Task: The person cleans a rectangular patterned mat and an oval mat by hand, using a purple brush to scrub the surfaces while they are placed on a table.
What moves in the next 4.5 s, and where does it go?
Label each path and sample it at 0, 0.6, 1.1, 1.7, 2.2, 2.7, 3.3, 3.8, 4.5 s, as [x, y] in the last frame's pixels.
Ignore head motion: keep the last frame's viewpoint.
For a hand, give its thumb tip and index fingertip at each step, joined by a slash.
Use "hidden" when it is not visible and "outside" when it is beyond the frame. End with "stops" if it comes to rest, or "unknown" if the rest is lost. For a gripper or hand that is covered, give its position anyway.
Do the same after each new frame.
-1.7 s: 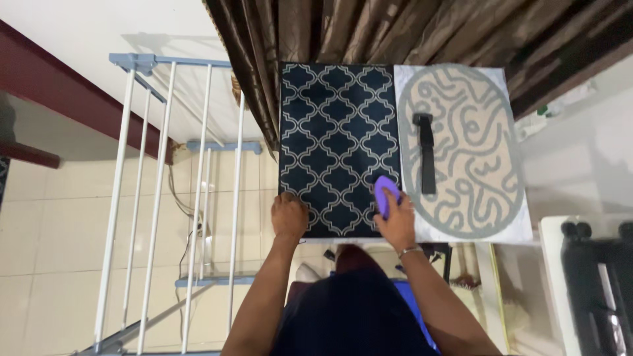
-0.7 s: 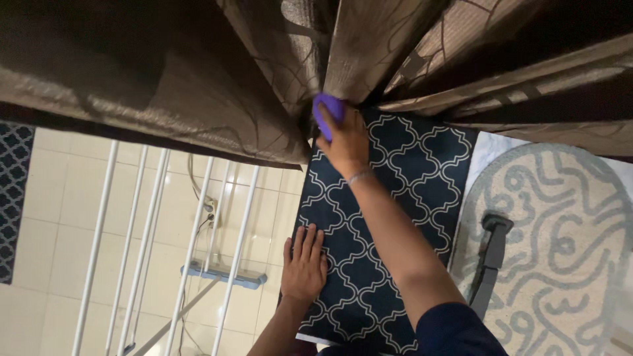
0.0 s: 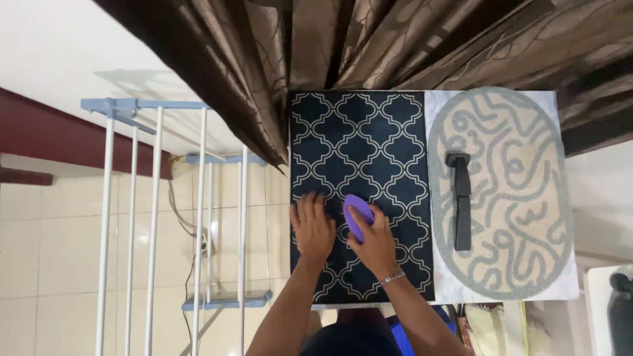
purple scrub brush with orange bristles: [358, 216] [398, 110] [356, 130] [294, 161] [310, 136] [395, 106] [371, 152] [407, 225] [412, 251]
left hand: [330, 218]/[322, 193] [337, 210]/[331, 186] [336, 211]/[330, 188] [335, 215]/[327, 191] [334, 210]/[328, 186] [335, 209]/[329, 184] [334, 208]/[328, 183] [327, 202]/[322, 179] [316, 242]/[322, 223]
right hand: [351, 236]/[351, 206] [386, 127]/[393, 108] [361, 149]/[353, 124] [304, 180]/[287, 160] [320, 154]/[306, 134] [388, 124]/[392, 101] [366, 172]/[367, 146] [391, 238]/[408, 219] [396, 262]/[410, 246]

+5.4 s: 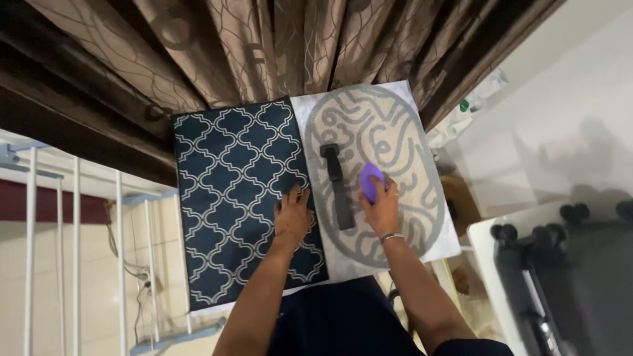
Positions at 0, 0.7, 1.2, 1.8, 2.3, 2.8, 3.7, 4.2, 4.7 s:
black long-handled brush attachment: [338, 186] [342, 181] [321, 175] [307, 126] [298, 126] [306, 232] [321, 279] [251, 288] [270, 271]
left hand: [309, 212]/[307, 190] [313, 205]/[310, 187] [310, 199]/[314, 191] [306, 203]/[313, 189] [305, 205]/[312, 190] [255, 241]/[253, 226] [209, 286]/[196, 277] [209, 295]/[204, 288] [211, 292]/[207, 288]
right hand: [362, 194]/[373, 175] [339, 192]/[344, 172] [320, 191]/[321, 160] [302, 139]/[304, 111] [293, 140]/[294, 115] [308, 241]/[298, 212] [329, 293]/[316, 264] [257, 295]/[250, 269] [266, 278]/[272, 261]

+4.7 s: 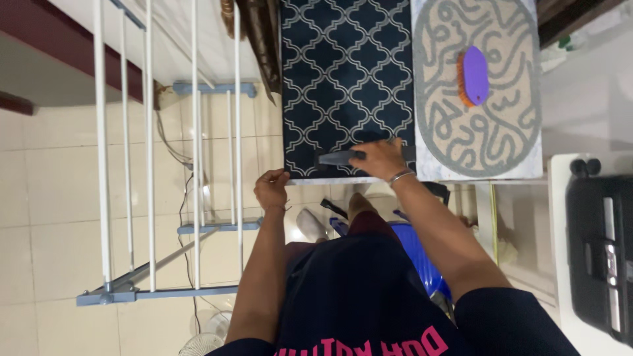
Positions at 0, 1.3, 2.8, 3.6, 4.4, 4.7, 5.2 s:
black long-handled brush attachment: [359, 156] [347, 158] [333, 146] [431, 146] [370, 128] [428, 126] [367, 116]
left hand: [287, 174]/[282, 171] [320, 181]/[293, 171] [347, 189]/[324, 165] [363, 170]/[337, 145] [364, 177]/[338, 154] [356, 155]/[332, 139] [367, 155]/[333, 125]
right hand: [350, 164]/[353, 152] [337, 159]/[338, 158] [325, 147]/[329, 149] [422, 143]/[427, 148] [359, 126]/[360, 125] [426, 126]/[421, 122] [355, 112]/[369, 119]

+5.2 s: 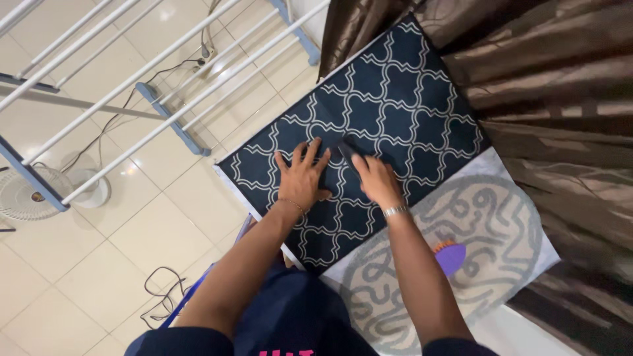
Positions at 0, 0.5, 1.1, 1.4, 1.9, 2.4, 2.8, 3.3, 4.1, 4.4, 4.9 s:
black long-handled brush attachment: [363, 169] [357, 146] [406, 180] [363, 109] [381, 115] [415, 126] [406, 27] [412, 144] [420, 53] [393, 135] [372, 237]
left hand: [328, 200]/[329, 149] [336, 186]/[328, 150] [350, 153]/[344, 124] [349, 154]/[344, 123] [349, 153]/[345, 124] [349, 152]/[349, 121] [349, 152]/[349, 121] [351, 150]/[349, 120] [352, 149]/[349, 119] [351, 148]/[347, 117] [336, 163]/[341, 142]
right hand: [357, 157]/[362, 172] [352, 136]/[353, 138] [392, 175]/[393, 158] [348, 107]/[348, 90] [367, 113]/[369, 93] [402, 121]/[408, 102] [392, 17]/outside [400, 132]/[411, 115] [407, 41]/[422, 22] [380, 123]/[397, 106] [369, 215]/[383, 205]

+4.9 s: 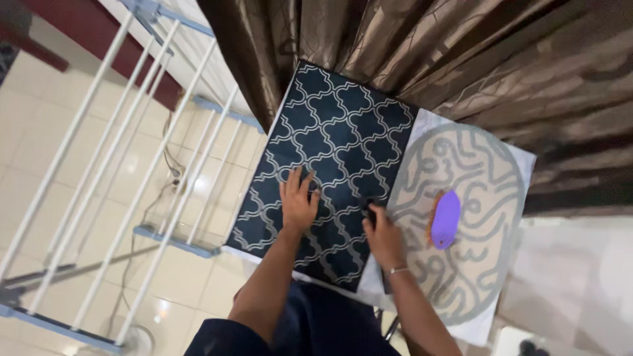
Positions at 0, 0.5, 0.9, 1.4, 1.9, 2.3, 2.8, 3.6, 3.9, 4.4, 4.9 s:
black long-handled brush attachment: [378, 237] [310, 230] [342, 259] [344, 283] [299, 265] [323, 263] [308, 243] [338, 263] [360, 271] [307, 222] [329, 224]
left hand: [317, 192]/[312, 173] [255, 242]/[265, 219] [253, 240]/[263, 218] [252, 239]/[263, 217] [251, 239]/[260, 218] [253, 235]/[254, 209] [250, 243]/[234, 223] [269, 252]/[261, 238] [281, 260]/[262, 238] [289, 267]/[266, 241] [287, 265]/[263, 239]
right hand: [365, 220]/[372, 206] [295, 218]/[304, 204] [336, 244]/[351, 236] [336, 269]/[349, 258] [283, 263]/[291, 243] [313, 256]/[323, 239] [290, 239]/[290, 222] [321, 268]/[310, 250] [342, 273]/[330, 256] [292, 225]/[283, 209] [316, 228]/[305, 212]

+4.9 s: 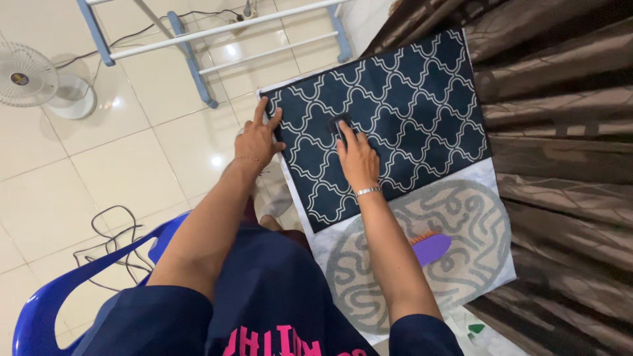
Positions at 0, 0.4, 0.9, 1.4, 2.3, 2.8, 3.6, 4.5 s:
black long-handled brush attachment: [351, 149] [357, 192] [360, 110] [385, 138] [362, 142] [378, 165] [392, 162] [405, 109]
left hand: [282, 151]/[281, 111] [278, 143]/[280, 109] [296, 157]/[298, 128] [298, 153]/[299, 126] [295, 153]/[296, 125] [296, 153]/[298, 123] [296, 149]/[301, 120] [297, 146]/[301, 116]
right hand: [337, 143]/[340, 122] [344, 184]/[348, 163] [348, 101]/[353, 81] [371, 129]/[376, 110] [348, 132]/[354, 113] [365, 157]/[369, 137] [379, 152]/[383, 133] [392, 100]/[395, 81]

